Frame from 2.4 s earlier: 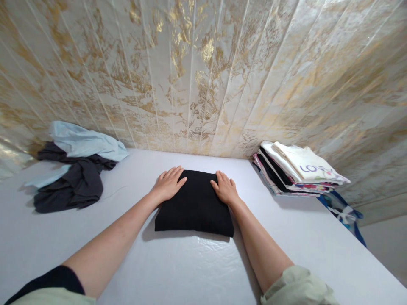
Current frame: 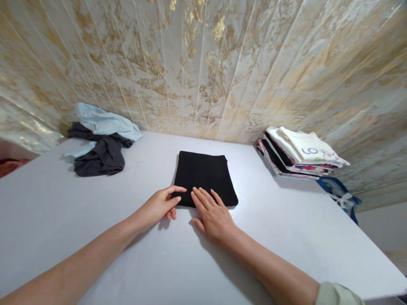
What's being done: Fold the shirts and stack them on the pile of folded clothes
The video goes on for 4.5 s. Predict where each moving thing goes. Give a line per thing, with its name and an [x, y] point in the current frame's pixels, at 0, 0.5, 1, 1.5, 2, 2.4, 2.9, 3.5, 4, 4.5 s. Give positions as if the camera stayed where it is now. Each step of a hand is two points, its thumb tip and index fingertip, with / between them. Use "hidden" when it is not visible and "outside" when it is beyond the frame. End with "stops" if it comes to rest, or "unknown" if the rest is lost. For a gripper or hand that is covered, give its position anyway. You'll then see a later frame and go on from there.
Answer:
black folded shirt: [204, 178] [203, 179] [202, 179] [202, 182] [204, 181] [203, 181] [205, 155] [201, 171] stops
left hand: [183, 198]/[185, 192] [186, 205]/[190, 186] [177, 165]/[178, 164] [181, 157]/[180, 157] [182, 157]/[180, 155] [183, 158]/[178, 159] [184, 134]/[184, 135] [164, 184]/[176, 184] [188, 185]/[194, 181] [185, 180]/[185, 178]
right hand: [192, 218]/[189, 193] [198, 210]/[197, 188] [226, 162]/[228, 162] [225, 161]/[225, 163] [227, 162]/[226, 161] [222, 163]/[224, 163] [228, 138]/[228, 136] [240, 188]/[229, 183] [221, 190]/[211, 182] [221, 188]/[210, 180]

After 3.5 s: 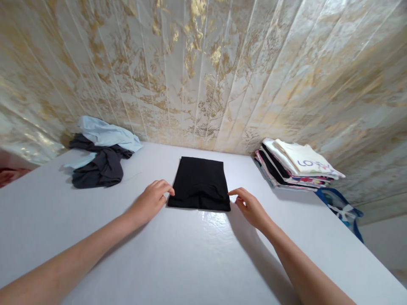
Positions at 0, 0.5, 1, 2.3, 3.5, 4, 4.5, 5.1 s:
black folded shirt: [200, 183] [201, 182] [202, 182] [199, 191] stops
left hand: [163, 196]/[174, 196] [187, 197]/[193, 193] [183, 191]/[184, 190] [188, 162]/[187, 166] [185, 161]/[182, 164] [181, 162]/[181, 164] stops
right hand: [239, 201]/[228, 195] [220, 202]/[210, 194] [220, 200]/[209, 192] [231, 176]/[229, 175] [220, 167]/[223, 170] [224, 169]/[223, 172] [222, 169]/[222, 170] [222, 166]/[222, 163]

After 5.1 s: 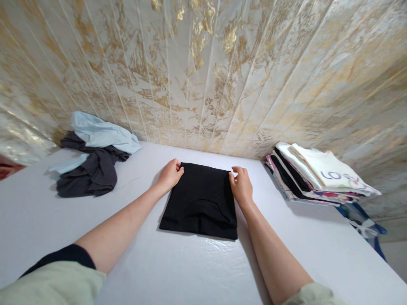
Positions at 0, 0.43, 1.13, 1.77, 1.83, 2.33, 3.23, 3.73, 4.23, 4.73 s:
right hand: [231, 174]/[229, 170] [194, 182]/[197, 168] [181, 187]/[184, 172] [170, 219]/[167, 201] [178, 211]/[173, 200] [226, 179]/[227, 172] [229, 176]/[227, 177] stops

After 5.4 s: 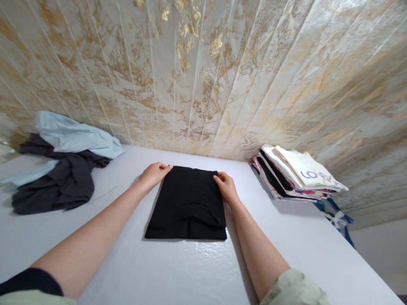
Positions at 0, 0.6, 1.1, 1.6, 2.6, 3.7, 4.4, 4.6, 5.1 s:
black folded shirt: [189, 203] [189, 203] [191, 200] [190, 201] [197, 194] [196, 199] stops
left hand: [172, 167]/[168, 173] [172, 166]/[170, 169] [168, 167]/[166, 168] [171, 169]/[168, 168] [180, 268]/[178, 269] [168, 208]/[170, 198] [169, 210]/[170, 198] [168, 209]/[171, 198] [189, 228]/[197, 214]
right hand: [214, 176]/[213, 176] [217, 175]/[215, 174] [217, 175]/[215, 174] [212, 179]/[214, 172] [186, 175]/[178, 169] [226, 212]/[225, 200] [227, 214]/[224, 200] [228, 215]/[222, 203] [214, 223]/[204, 212]

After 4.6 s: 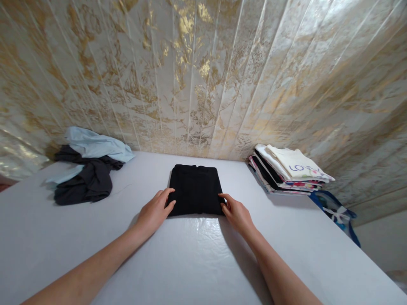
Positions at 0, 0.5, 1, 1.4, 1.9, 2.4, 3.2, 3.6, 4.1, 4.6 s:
black folded shirt: [195, 190] [196, 190] [196, 189] [195, 196] [192, 203] [193, 204] stops
left hand: [173, 201]/[175, 193] [190, 215]/[197, 204] [191, 214]/[199, 204] [190, 214]/[192, 219] [203, 185]/[203, 181] [207, 185]/[206, 182] [211, 201]/[214, 193] [213, 204]/[215, 193] stops
right hand: [224, 206]/[219, 197] [211, 211]/[203, 202] [210, 213]/[200, 202] [200, 223]/[195, 218] [210, 210]/[207, 199] [209, 210]/[207, 199] [217, 205]/[211, 200] [219, 180]/[217, 176] [222, 179]/[221, 179] [222, 184]/[220, 182]

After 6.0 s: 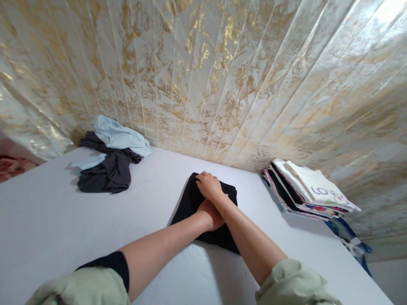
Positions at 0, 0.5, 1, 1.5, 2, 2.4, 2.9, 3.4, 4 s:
left hand: [227, 212]/[229, 201] [230, 214]/[231, 203] [230, 214]/[229, 202] [229, 213]/[231, 200] [228, 214]/[230, 200] [230, 212]/[230, 202] [203, 184]/[206, 182] [210, 186]/[211, 185] [216, 184]/[217, 185]
right hand: [198, 181]/[195, 177] [192, 178]/[189, 175] [193, 180]/[192, 179] [194, 179]/[195, 176] [194, 172]/[197, 171] [240, 179]/[237, 178] [235, 193]/[233, 189] [212, 206]/[209, 199] [203, 223]/[196, 207]

